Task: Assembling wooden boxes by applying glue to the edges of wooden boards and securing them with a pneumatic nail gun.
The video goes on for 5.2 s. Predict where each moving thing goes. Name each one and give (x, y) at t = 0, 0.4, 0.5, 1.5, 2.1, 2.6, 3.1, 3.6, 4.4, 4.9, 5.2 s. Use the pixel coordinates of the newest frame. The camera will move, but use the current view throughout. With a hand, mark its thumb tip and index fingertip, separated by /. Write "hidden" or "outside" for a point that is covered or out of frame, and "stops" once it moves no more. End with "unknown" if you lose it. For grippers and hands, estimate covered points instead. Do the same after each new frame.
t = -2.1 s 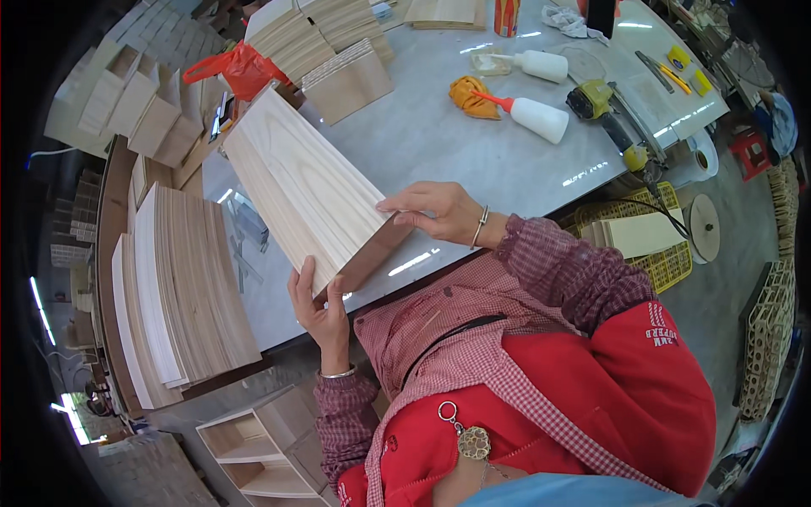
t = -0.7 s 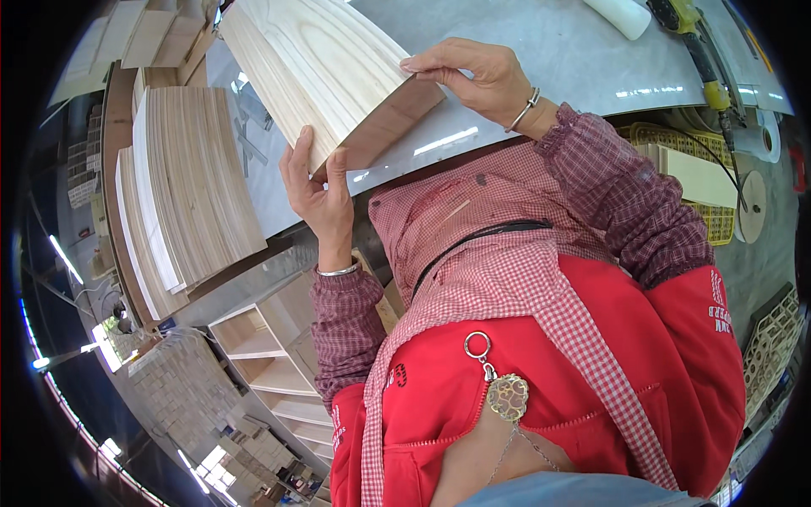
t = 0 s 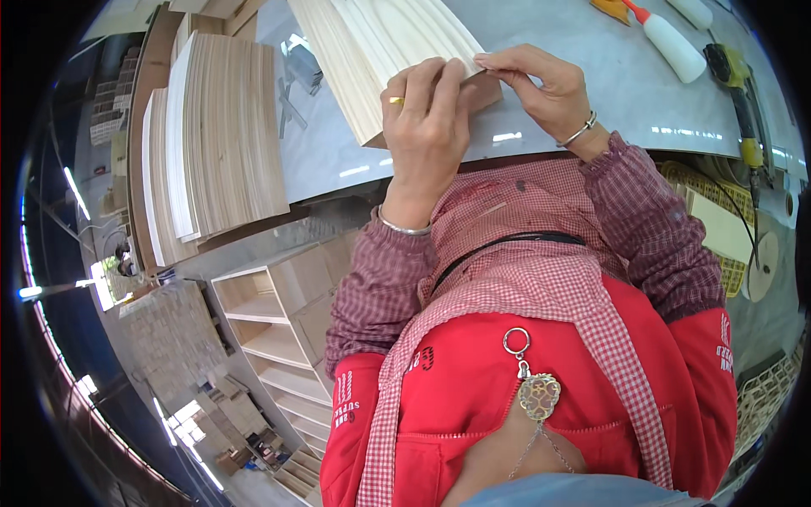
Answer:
light wooden box: (387, 51) (394, 41) (397, 38) (401, 39) (395, 49) (391, 50) (386, 55) (387, 53) (397, 67) (392, 68) (386, 71)
yellow pneumatic nail gun: (740, 101) (740, 101) (740, 101) (740, 101) (742, 83) (623, 94) (615, 93) (603, 85) (579, 93) (525, 103) (530, 99)
left hand: (458, 88)/(461, 63) (443, 86)/(457, 64) (442, 87)/(455, 64) (437, 87)/(454, 62) (445, 86)/(457, 62) (454, 79)/(460, 54) (452, 80)/(462, 52) (454, 81)/(464, 52) (425, 96)/(392, 82) (427, 95)/(394, 81) (418, 99)/(390, 84)
right hand: (496, 72)/(477, 60) (499, 80)/(490, 63) (498, 82)/(488, 64) (689, 51)/(689, 51) (741, 104)/(749, 94) (598, 104)/(614, 99) (585, 105)/(600, 119) (578, 97)/(602, 123) (564, 110)/(583, 130) (518, 122)/(537, 149) (523, 133)/(533, 150)

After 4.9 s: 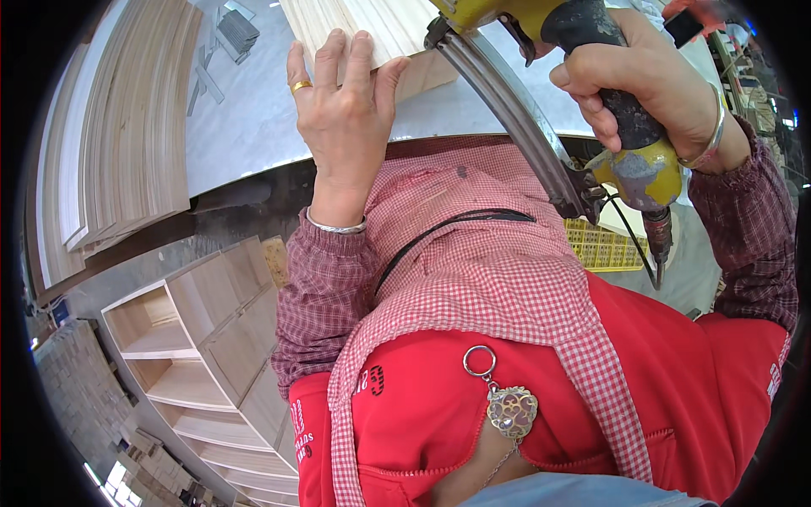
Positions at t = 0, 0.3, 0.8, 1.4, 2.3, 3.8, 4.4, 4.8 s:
light wooden box: (374, 25) (368, 26) (369, 43) (366, 46) (341, 42) (276, 79) (254, 81) (364, 73)
yellow pneumatic nail gun: (580, 63) (576, 63) (567, 61) (524, 61) (457, 42) (677, 95) (653, 94) (666, 108)
left hand: (400, 61)/(373, 38) (391, 63)/(371, 39) (340, 91)/(332, 68) (345, 91)/(336, 68) (333, 98)/(338, 64) (271, 260)/(216, 250) (289, 243)/(243, 241) (255, 208)/(241, 193)
right hand: (556, 80)/(576, 105) (553, 92)/(559, 109) (554, 79)/(543, 77) (516, 87)/(509, 82) (471, 99)/(477, 84) (669, 112)/(674, 110) (650, 98)/(666, 91) (579, 76)/(575, 39)

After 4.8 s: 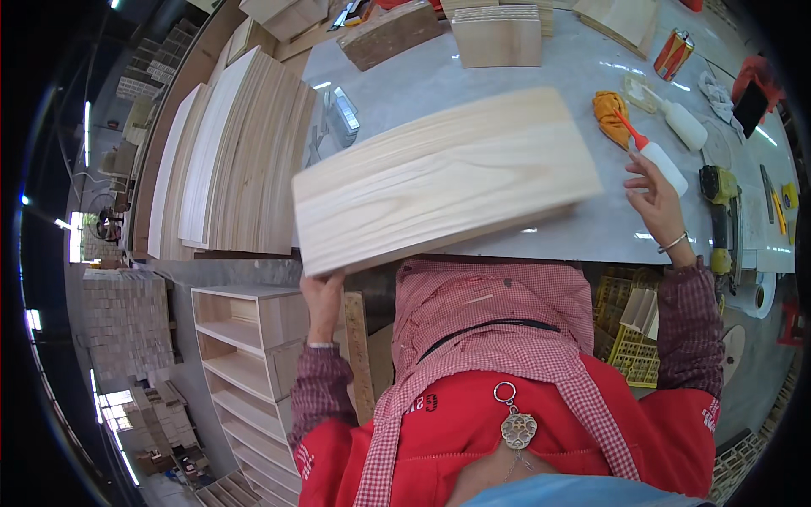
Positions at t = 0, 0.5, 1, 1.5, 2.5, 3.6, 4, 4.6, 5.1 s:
light wooden box: (444, 180) (494, 127) (438, 155) (440, 151) (441, 154) (439, 160) (439, 164) (453, 187) (448, 188)
left hand: (340, 271)/(332, 257) (373, 85)/(367, 68) (406, 218)/(384, 179) (430, 219)/(404, 186) (427, 216)/(408, 184) (432, 219)/(410, 185) (433, 219)/(412, 184) (422, 229)/(400, 202) (414, 223)/(403, 206)
right hand: (630, 195)/(630, 154) (611, 217)/(618, 179) (523, 203)/(529, 174) (524, 188)/(524, 173) (525, 190)/(522, 173) (526, 192)/(520, 174) (524, 192)/(519, 172) (526, 174)/(520, 160) (526, 170)/(522, 158)

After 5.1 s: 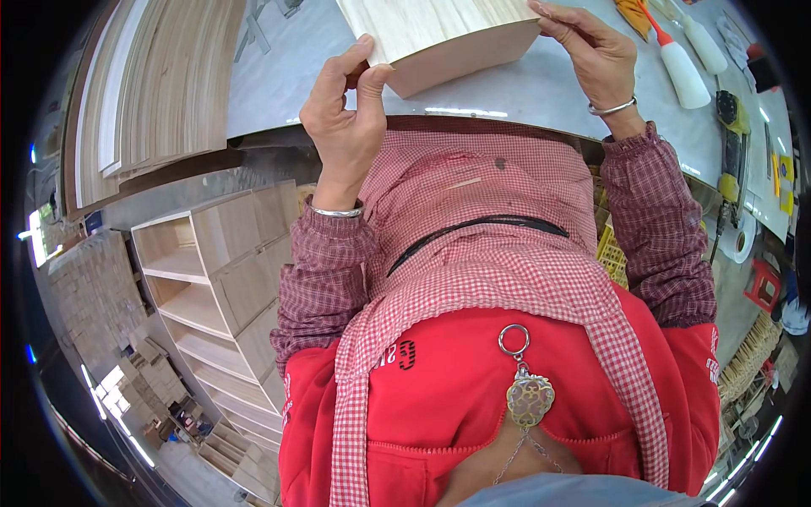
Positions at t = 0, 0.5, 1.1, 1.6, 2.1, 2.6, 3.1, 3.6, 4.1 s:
light wooden box: (437, 28) outside outside outside outside outside outside outside outside
left hand: (390, 69)/(375, 46) (458, 38)/(473, 10) (482, 27)/(501, 8) stops
right hand: (540, 24)/(535, 10) (527, 23)/(521, 5) (537, 30)/(536, 6) (537, 42)/(539, 17) (520, 25)/(512, 2) (538, 28)/(530, 6) (541, 31)/outside (540, 42)/(538, 17) (540, 46)/(537, 19)

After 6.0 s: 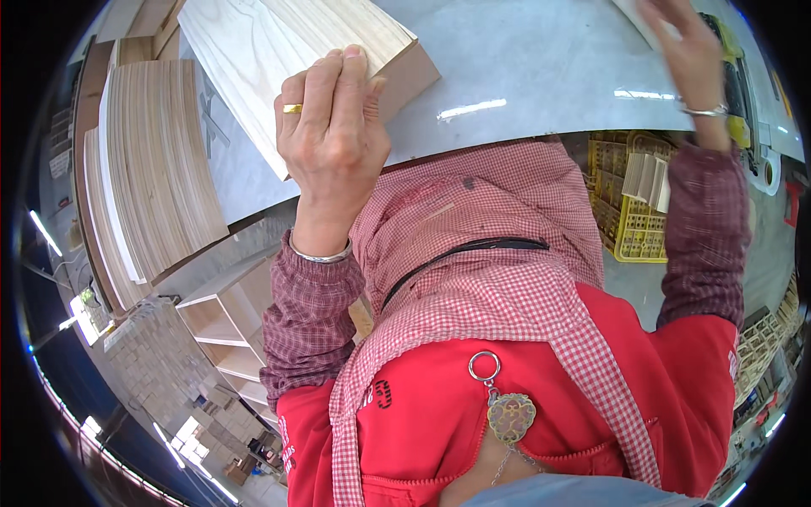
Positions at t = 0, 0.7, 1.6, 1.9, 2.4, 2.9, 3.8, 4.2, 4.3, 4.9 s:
light wooden box: (298, 53) (288, 58) (292, 63) (286, 60) (306, 78) (321, 81) (308, 80) (305, 83) (305, 83) (314, 99)
yellow pneumatic nail gun: (735, 82) (743, 75) (438, 154) (408, 165) (388, 223) (390, 221) (266, 296) (276, 266) (275, 263) (266, 289)
left hand: (370, 80)/(363, 51) (382, 73)/(368, 51) (387, 66)/(384, 52) (384, 66)/(383, 51) (328, 119)/(290, 107) (343, 126)/(304, 105) (345, 122)/(303, 101) (344, 122)/(302, 101) (343, 122)/(303, 101) (328, 140)/(297, 118)
right hand: (635, 16)/outside (734, 87)/(742, 90) (581, 80)/(600, 93) (572, 74)/(602, 108) (583, 86)/(609, 103) (564, 77)/(593, 77) (486, 133)/(509, 160) (471, 141)/(500, 137) (466, 140)/(499, 131) (436, 163)/(473, 155)

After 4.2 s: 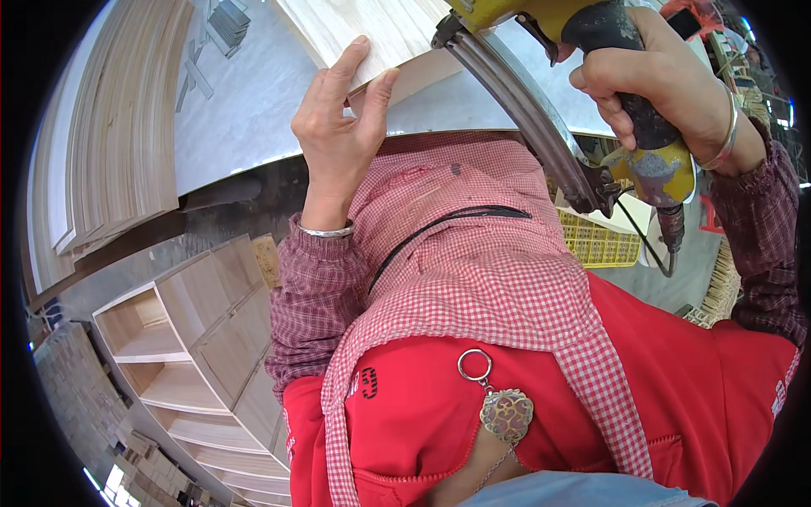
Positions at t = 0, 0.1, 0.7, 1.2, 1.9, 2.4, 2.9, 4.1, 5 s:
light wooden box: (378, 28) (379, 28) (380, 44) (372, 42) (362, 56) (364, 58) (375, 38) outside outside
yellow pneumatic nail gun: (593, 63) (593, 61) (580, 71) (547, 71) (499, 70) (477, 70) (565, 47) (671, 72) (671, 72)
white glue bottle with red nozzle: hidden hidden hidden hidden hidden hidden hidden (594, 71) (627, 93)
left hand: (393, 76)/(370, 41) (392, 76)/(371, 41) (367, 90)/(356, 55) (373, 89)/(362, 52) (327, 88)/(359, 43) (325, 94)/(359, 43) (325, 97)/(361, 48) (404, 38)/(415, 10) (482, 34)/(476, 32)
right hand: (575, 85)/(574, 94) (573, 84)/(572, 91) (572, 85)/(578, 92) (541, 97)/(535, 97) (494, 114)/(499, 100) (485, 109)/(496, 90) (568, 90)/(575, 86) (619, 74)/(627, 60) (647, 90)/(643, 67)

